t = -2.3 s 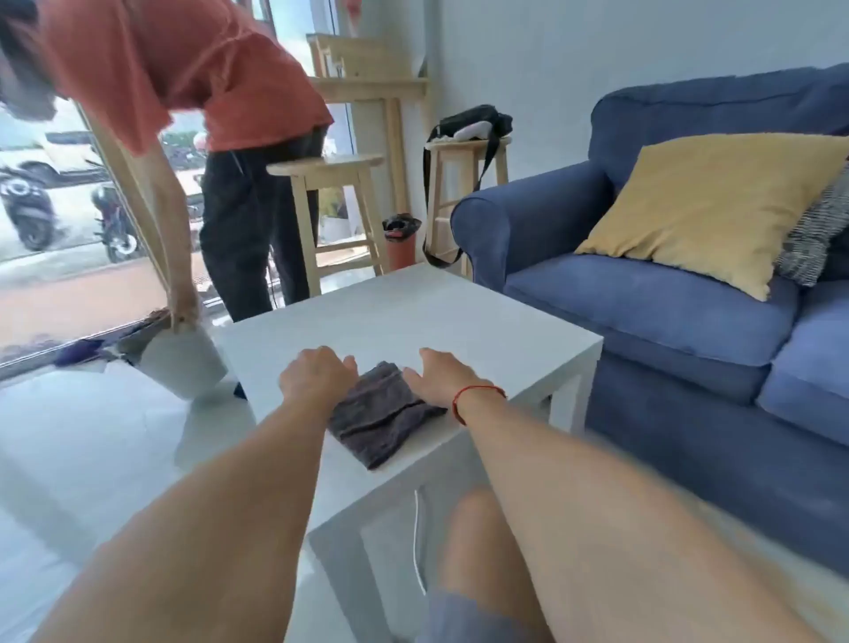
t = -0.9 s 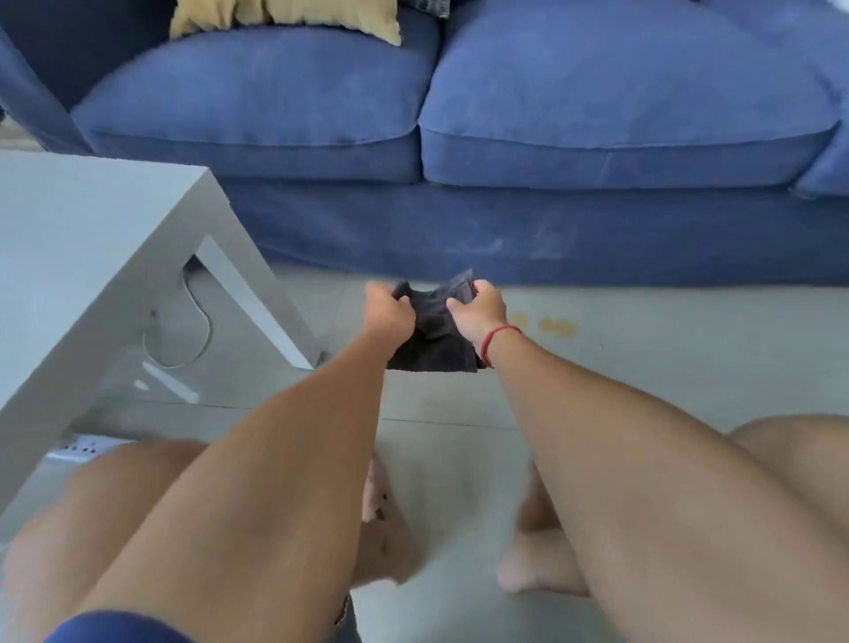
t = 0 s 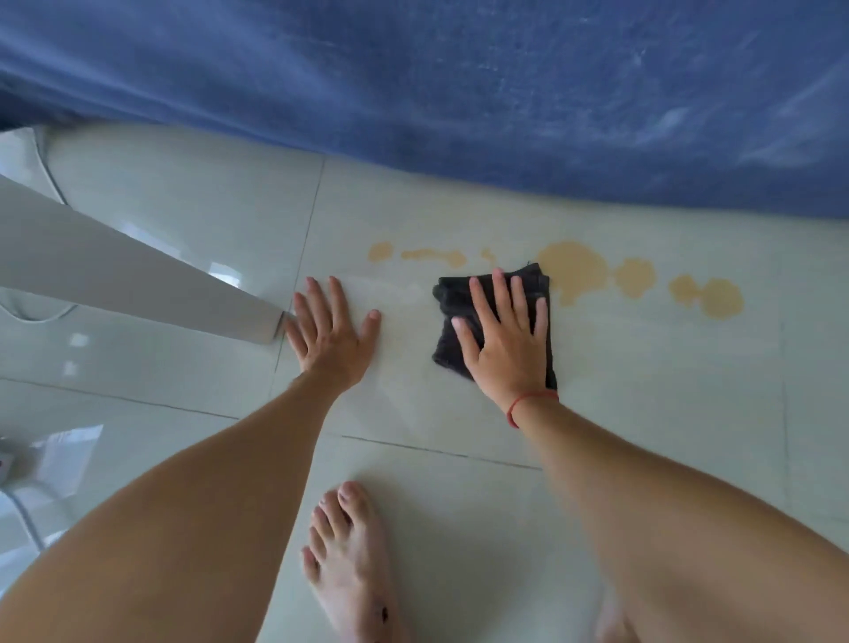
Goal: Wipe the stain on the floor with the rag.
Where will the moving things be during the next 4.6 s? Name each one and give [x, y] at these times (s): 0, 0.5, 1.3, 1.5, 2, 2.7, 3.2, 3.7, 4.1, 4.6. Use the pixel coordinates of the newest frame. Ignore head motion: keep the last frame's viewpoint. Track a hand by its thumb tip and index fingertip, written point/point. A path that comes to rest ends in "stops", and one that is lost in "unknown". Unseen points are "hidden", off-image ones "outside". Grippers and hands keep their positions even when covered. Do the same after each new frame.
dark gray rag: [495, 326] [472, 342] [479, 341] [508, 301] [445, 310] [401, 299] [466, 283] [494, 347] [588, 288] [566, 340]
left hand: [372, 311]/[328, 278] [373, 315]/[334, 279] [372, 316]/[333, 277] [372, 315]/[334, 278] [357, 317]/[330, 277] [339, 335]/[313, 296] [340, 334]/[313, 294] [375, 299]/[341, 264] [428, 301]/[405, 261] [432, 292]/[407, 257]
right hand: [460, 322]/[476, 286] [437, 356]/[442, 328] [451, 353]/[456, 326] [476, 298]/[489, 270] [412, 326]/[414, 300] [364, 314]/[363, 288] [420, 274]/[431, 244] [462, 351]/[464, 329] [553, 270]/[570, 245] [533, 346]/[531, 320]

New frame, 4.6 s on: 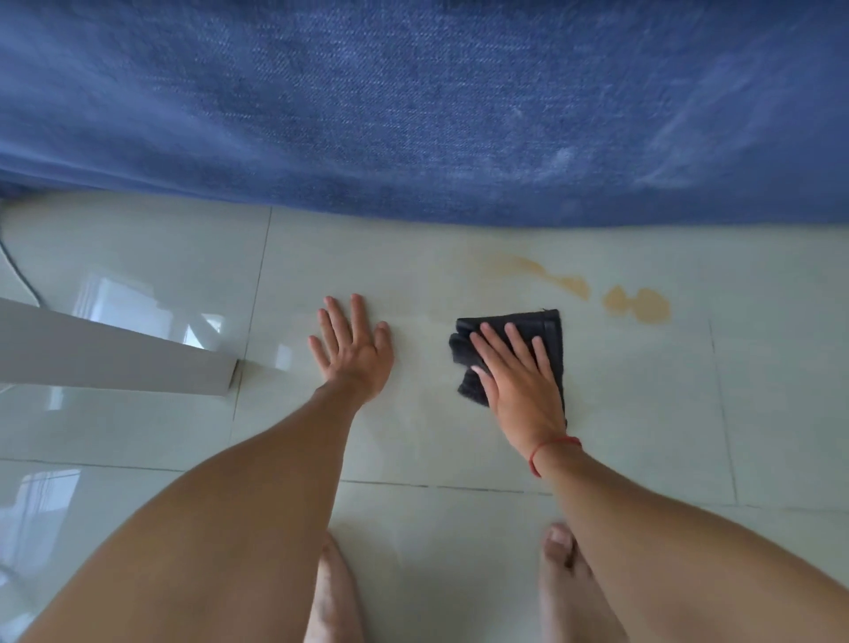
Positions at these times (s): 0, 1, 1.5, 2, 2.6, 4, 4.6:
dark gray rag: [512, 361] [579, 329] [489, 333] [646, 331] [621, 367] [583, 356] [567, 311]
left hand: [380, 327]/[355, 295] [387, 326]/[363, 294] [388, 327]/[361, 294] [451, 325]/[434, 288] [452, 323]/[439, 285] [494, 315]/[463, 274] [492, 313]/[463, 272]
right hand: [480, 369]/[479, 344] [544, 320]/[556, 296] [451, 337]/[452, 316] [616, 301]/[641, 284] [592, 351]/[601, 330] [545, 355]/[545, 330] [526, 297]/[535, 277]

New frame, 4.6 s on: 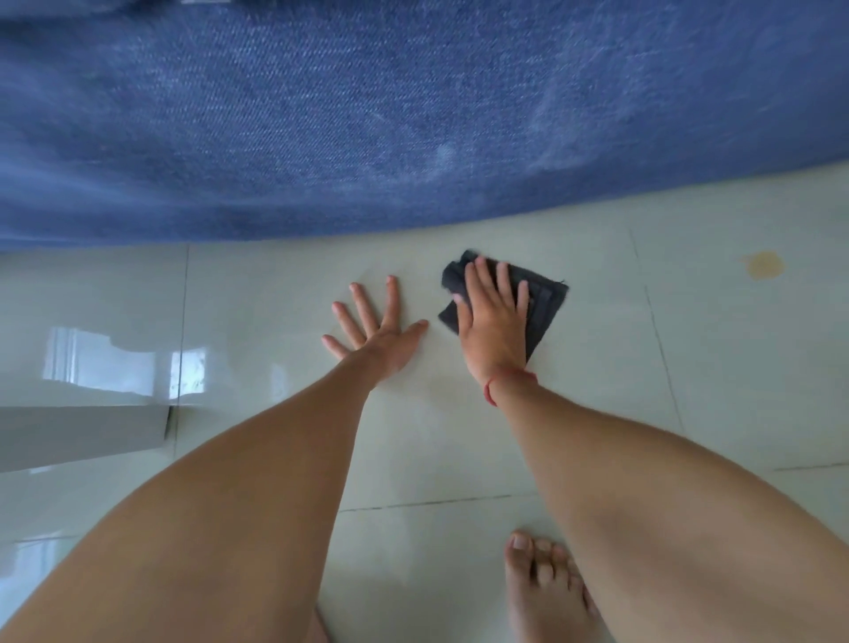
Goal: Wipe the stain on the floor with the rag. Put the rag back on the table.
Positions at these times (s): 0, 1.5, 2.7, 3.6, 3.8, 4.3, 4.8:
dark gray rag: [503, 304] [454, 302] [464, 374] [396, 356] [407, 352] [404, 353] [390, 472]
left hand: [425, 319]/[393, 279] [337, 346]/[318, 310] [288, 360]/[261, 328] [342, 328]/[322, 337] [383, 334]/[346, 330] [376, 340]/[354, 338] [358, 464]/[341, 472]
right hand: [457, 297]/[468, 273] [409, 295]/[423, 264] [426, 382]/[432, 350] [425, 341]/[462, 319] [421, 332]/[460, 341] [416, 338]/[440, 344] [411, 436]/[431, 430]

